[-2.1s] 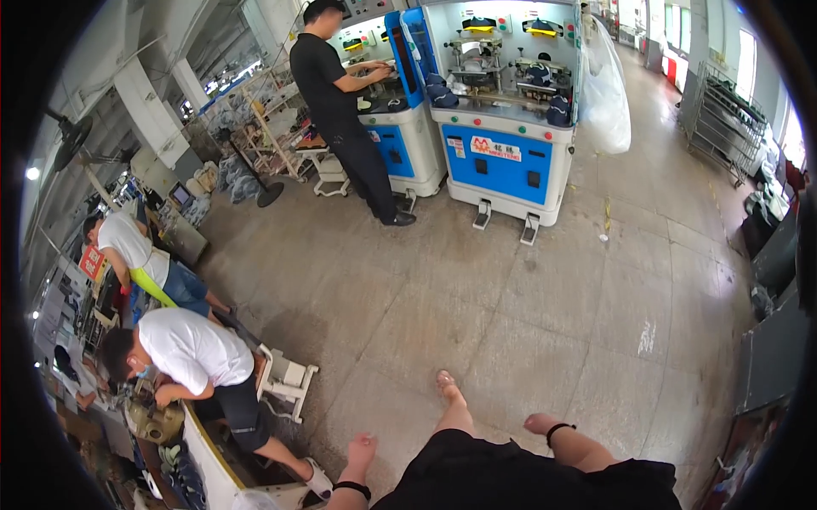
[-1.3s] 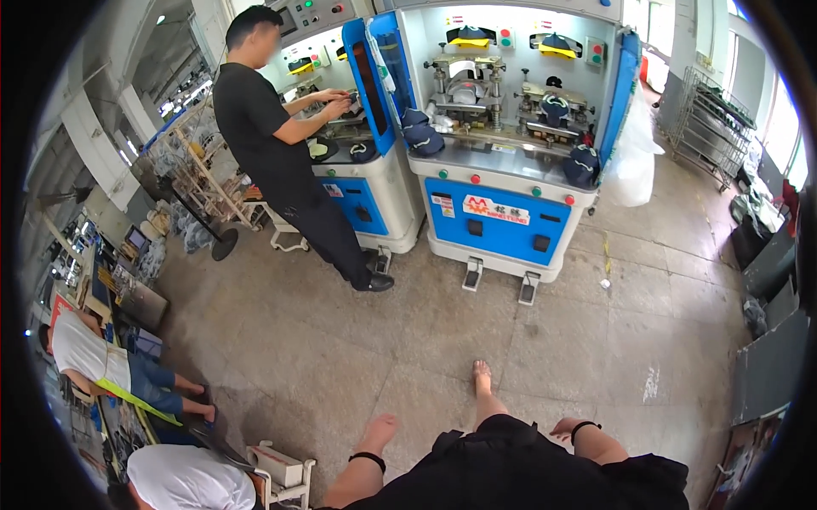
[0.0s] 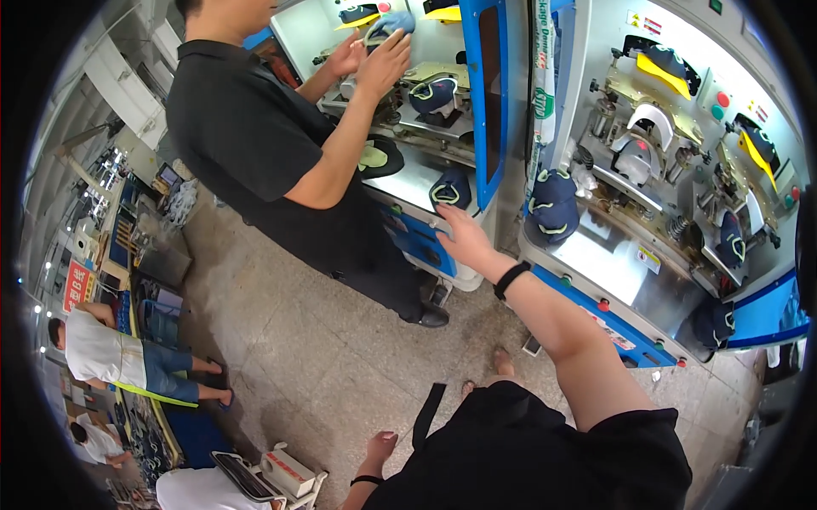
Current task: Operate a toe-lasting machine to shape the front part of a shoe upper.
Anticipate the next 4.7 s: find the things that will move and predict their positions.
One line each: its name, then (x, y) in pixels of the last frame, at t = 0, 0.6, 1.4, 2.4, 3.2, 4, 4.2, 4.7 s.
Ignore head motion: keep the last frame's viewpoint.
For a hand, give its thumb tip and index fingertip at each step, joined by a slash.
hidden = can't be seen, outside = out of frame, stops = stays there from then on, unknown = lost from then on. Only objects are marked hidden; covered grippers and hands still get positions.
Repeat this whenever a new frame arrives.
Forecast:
navy shoe upper with lime trim: (664, 61) (664, 61) (664, 61) (664, 61) (664, 60) (635, 170) (632, 160) (633, 161)
navy shoe upper with lime trim: (380, 157) hidden hidden (649, 316) (668, 274) stops
navy shoe upper with lime trim: hidden hidden hidden (622, 296) (662, 255) stops
navy shoe upper with lime trim: hidden hidden hidden (592, 283) (622, 262) stops
left hand: (397, 436)/(391, 436) (425, 452)/(409, 454) (452, 459)/(450, 466) (571, 322)/(556, 273) (623, 264)/(618, 244) (614, 191)/(624, 194) (617, 178)/(625, 181) (611, 172)/(620, 181)
right hand: (439, 233)/(439, 208) (380, 141)/(379, 118) (311, 179)/(309, 173) (634, 289)/(625, 278) (672, 89)/(672, 82) (626, 196)/(636, 187) (624, 168)/(638, 148) (621, 162)/(631, 151)

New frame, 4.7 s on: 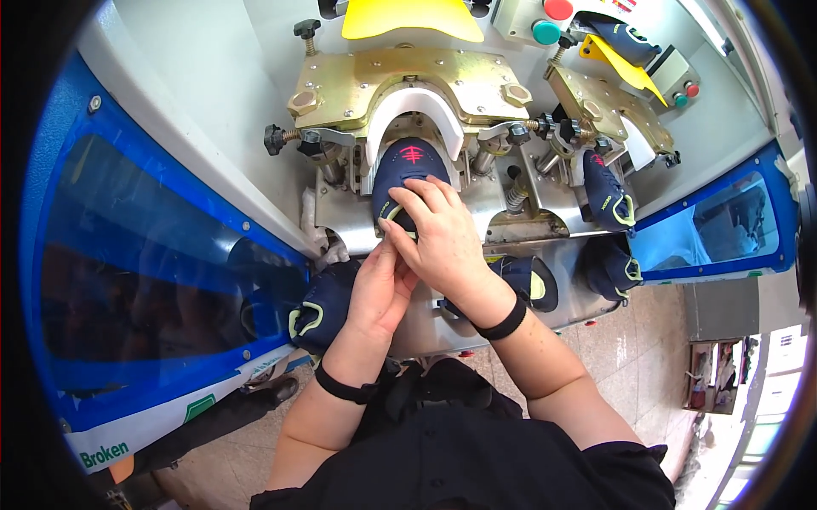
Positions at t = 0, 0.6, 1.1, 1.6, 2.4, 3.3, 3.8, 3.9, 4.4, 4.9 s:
navy shoe upper with lime trim: (608, 193) (608, 193) (608, 193) (608, 193) (608, 193) (608, 193) (608, 193) (603, 193) (633, 253) (279, 320)
navy shoe upper with lime trim: (531, 283) (531, 283) (523, 282) (515, 282) (466, 247) outside stops
left hand: (384, 232)/(405, 226) (384, 233)/(404, 230) (377, 234)/(396, 234) (405, 267)/(435, 280) (411, 298)/(455, 262) (365, 316)/(398, 311) (447, 296)/(471, 302) (463, 296)/(484, 304) (472, 328)/(481, 333) (394, 355)/(403, 354)
right hand: (389, 225)/(399, 192) (390, 239)/(399, 189) (393, 244)/(398, 191) (513, 274)/(529, 276) (539, 305)/(544, 299) (502, 75)/(512, 65) (648, 189)/(651, 198) (607, 224)/(620, 220) (660, 272)/(665, 268) (309, 349)/(296, 330)

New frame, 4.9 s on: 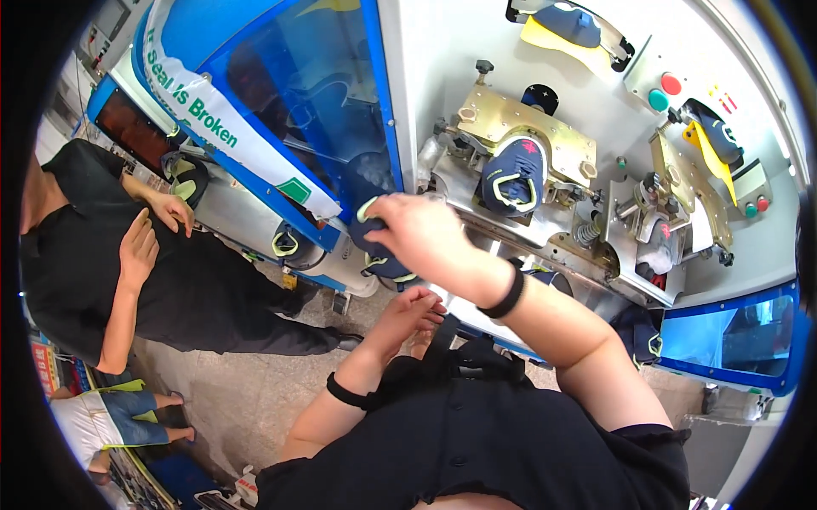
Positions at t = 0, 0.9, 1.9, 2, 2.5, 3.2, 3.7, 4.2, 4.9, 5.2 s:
navy shoe upper with lime trim: (373, 204) (403, 227) stops
navy shoe upper with lime trim: (715, 131) (722, 143) (667, 252) (667, 252) (667, 250) (666, 250) (667, 249) (663, 259) stops
navy shoe upper with lime trim: (548, 296) (548, 296) (548, 296) (548, 296) (548, 296) (548, 296) (548, 296) (548, 296) (575, 264) (626, 246)
left hand: (436, 295)/(442, 302) (525, 352)/(525, 354) (652, 262)/(646, 273) (652, 262)/(646, 273) (650, 261)/(642, 275) (645, 256)/(636, 275) (646, 254)/(632, 274) (593, 266)/(585, 265) (549, 261)/(577, 267) (607, 242)/(617, 235)
right hand: (383, 238)/(383, 217) (726, 144)/(731, 142) (661, 270)/(663, 255) (661, 270)/(663, 255) (662, 268)/(663, 256) (655, 266)/(660, 252) (656, 264)/(659, 252) (647, 290)/(657, 279) (595, 319)/(589, 307) (628, 323)/(645, 309)

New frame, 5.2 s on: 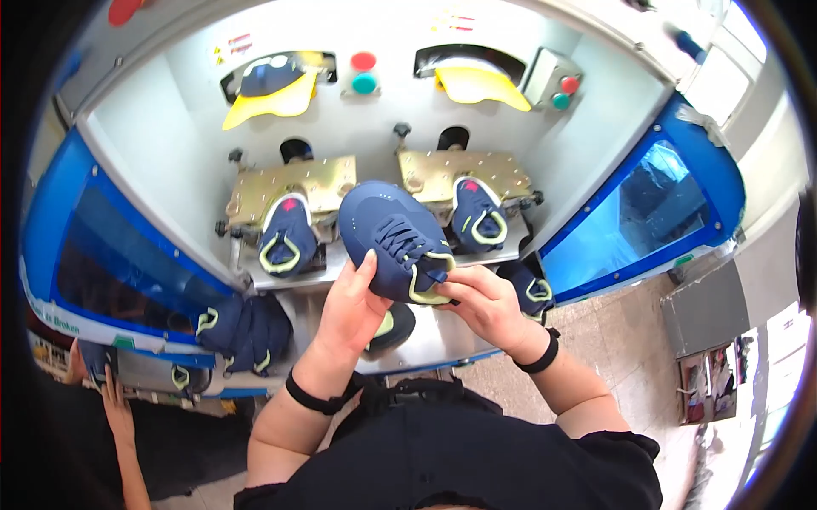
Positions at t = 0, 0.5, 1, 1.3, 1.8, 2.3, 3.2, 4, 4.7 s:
navy shoe upper with lime trim: (393, 241) (481, 66) stops
left hand: (366, 252)/(381, 237) (353, 292)/(374, 292) (328, 327)/(343, 328) (321, 331)/(330, 333) (281, 318)/(292, 312) (290, 270)/(302, 265) (291, 267)/(302, 269) stops
right hand: (446, 306)/(443, 287) (497, 81)/(502, 63) (555, 122)/(555, 109) (393, 235)/(379, 229) (304, 293)/(293, 264) (309, 299)/(298, 265) stops

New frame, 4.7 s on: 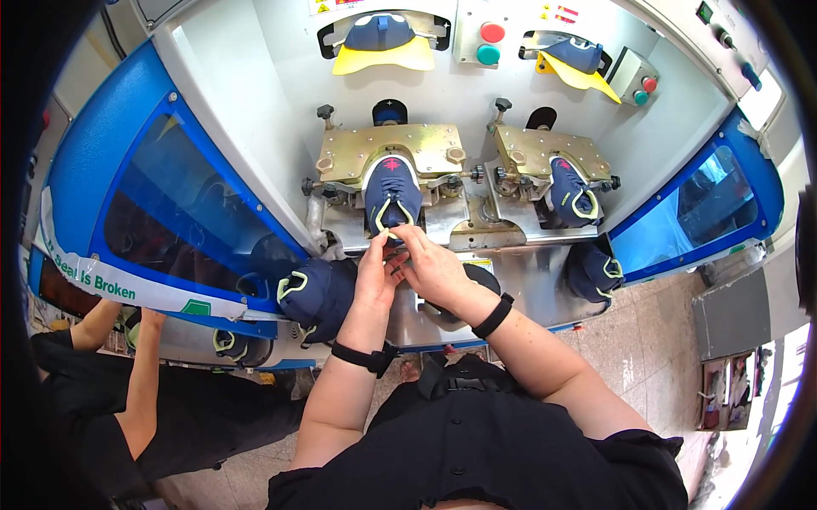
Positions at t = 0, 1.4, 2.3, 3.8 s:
navy shoe upper with lime trim: (392, 196) (392, 196) (289, 281) (306, 283)
navy shoe upper with lime trim: (379, 33) (379, 33) (379, 33) (397, 189)
left hand: (381, 231)/(391, 236) (381, 233)/(390, 238) (287, 341)/(310, 332) (378, 215)/(393, 218)
right hand: (409, 266)/(399, 231) (409, 266)/(400, 232) (294, 307)/(287, 283) (389, 231)/(396, 222)

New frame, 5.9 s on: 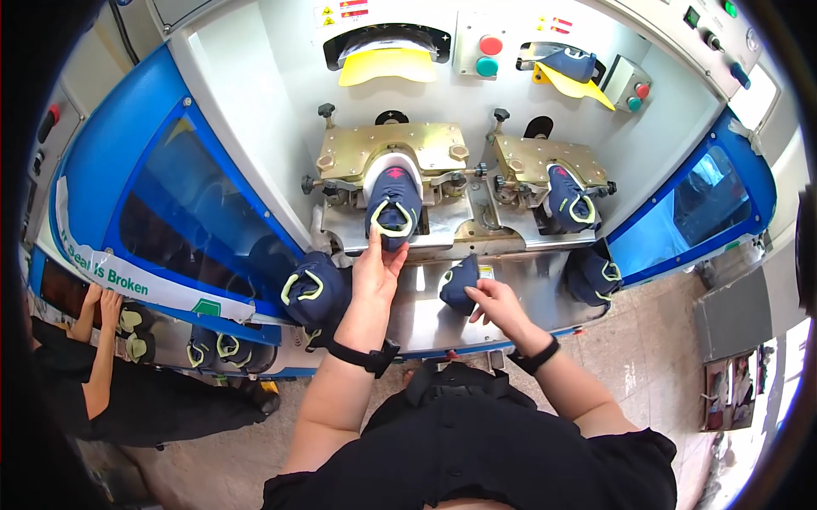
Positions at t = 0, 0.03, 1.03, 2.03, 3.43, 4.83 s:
navy shoe upper with lime trim: (461, 286) (463, 285) (392, 240) (378, 44) (406, 45) hidden
left hand: (372, 225)/(387, 231) (371, 226)/(386, 232) (359, 265)/(370, 240) (361, 319)/(373, 310) (409, 314)/(405, 326) (413, 316)/(410, 326)
right hand: (464, 290)/(465, 297) (470, 290)/(469, 296) (434, 316)/(434, 299) (385, 45)/(396, 36) (577, 222)/(593, 202) (644, 38)/(634, 34)

